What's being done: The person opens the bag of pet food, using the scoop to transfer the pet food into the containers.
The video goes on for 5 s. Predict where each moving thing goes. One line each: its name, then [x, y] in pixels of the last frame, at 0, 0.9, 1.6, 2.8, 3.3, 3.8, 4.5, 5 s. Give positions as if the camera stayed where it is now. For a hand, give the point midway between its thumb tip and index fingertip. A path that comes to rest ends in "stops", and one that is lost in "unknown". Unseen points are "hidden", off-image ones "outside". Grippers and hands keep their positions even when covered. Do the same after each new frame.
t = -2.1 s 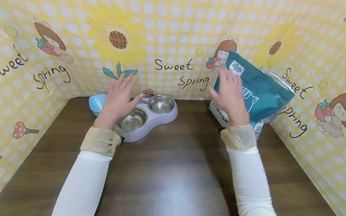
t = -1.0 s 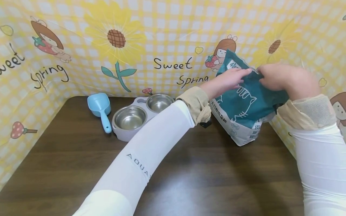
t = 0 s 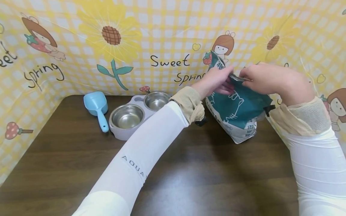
teal and white pet food bag: [237, 103] [230, 101] stops
left hand: [228, 76] [224, 66] [233, 77] [233, 72] [234, 80] [235, 78] [231, 75] [221, 67]
right hand: [235, 83] [234, 81] [233, 77] [242, 79] [248, 83] [251, 85] [254, 80] [240, 66]

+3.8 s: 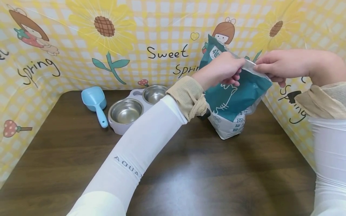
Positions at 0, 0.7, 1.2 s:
left hand: [235, 69] [231, 65] [221, 58]
right hand: [252, 75] [256, 70] [241, 55]

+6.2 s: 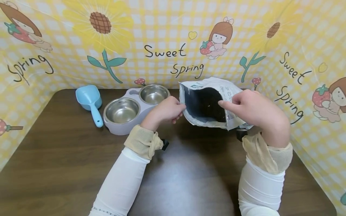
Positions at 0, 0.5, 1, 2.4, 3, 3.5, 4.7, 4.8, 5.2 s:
left hand: [176, 111] [179, 107] [174, 115] [178, 109] [176, 108] [169, 104] [95, 94] [86, 99] [81, 109]
right hand: [224, 109] [223, 100] [205, 115] [212, 113] [222, 109] [221, 109] [223, 108] stops

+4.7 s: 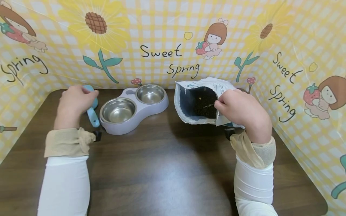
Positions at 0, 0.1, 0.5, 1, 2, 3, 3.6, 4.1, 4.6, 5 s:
light blue plastic scoop: [91, 103] [91, 103] [91, 103] [86, 101] [87, 99] [85, 88] [101, 83] [122, 84] [137, 90] [154, 101]
left hand: [92, 94] [82, 99] [76, 109] [88, 112] [81, 110] [72, 101] [82, 97] [97, 99] [108, 102] [124, 110]

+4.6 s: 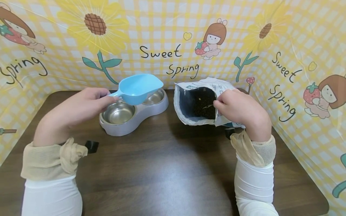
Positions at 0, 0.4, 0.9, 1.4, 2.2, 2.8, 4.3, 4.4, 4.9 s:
light blue plastic scoop: [136, 90] [153, 101] [177, 107] [186, 104] [190, 106] [192, 108] [197, 111] stops
left hand: [108, 103] [124, 111] [151, 114] [164, 111] [177, 112] [180, 116] [183, 120] [183, 120] [185, 119]
right hand: [215, 106] [215, 106] [214, 107] [213, 108] [212, 109] [211, 109] stops

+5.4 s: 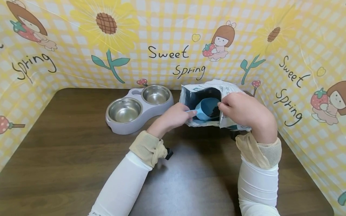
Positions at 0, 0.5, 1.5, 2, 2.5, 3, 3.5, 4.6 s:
light blue plastic scoop: [205, 110] [201, 106] [193, 104] [187, 107] [180, 103] [159, 93] [152, 87] [147, 92]
left hand: [187, 117] [178, 112] [164, 109] [154, 111] [144, 108] [125, 102] [125, 98] [130, 100]

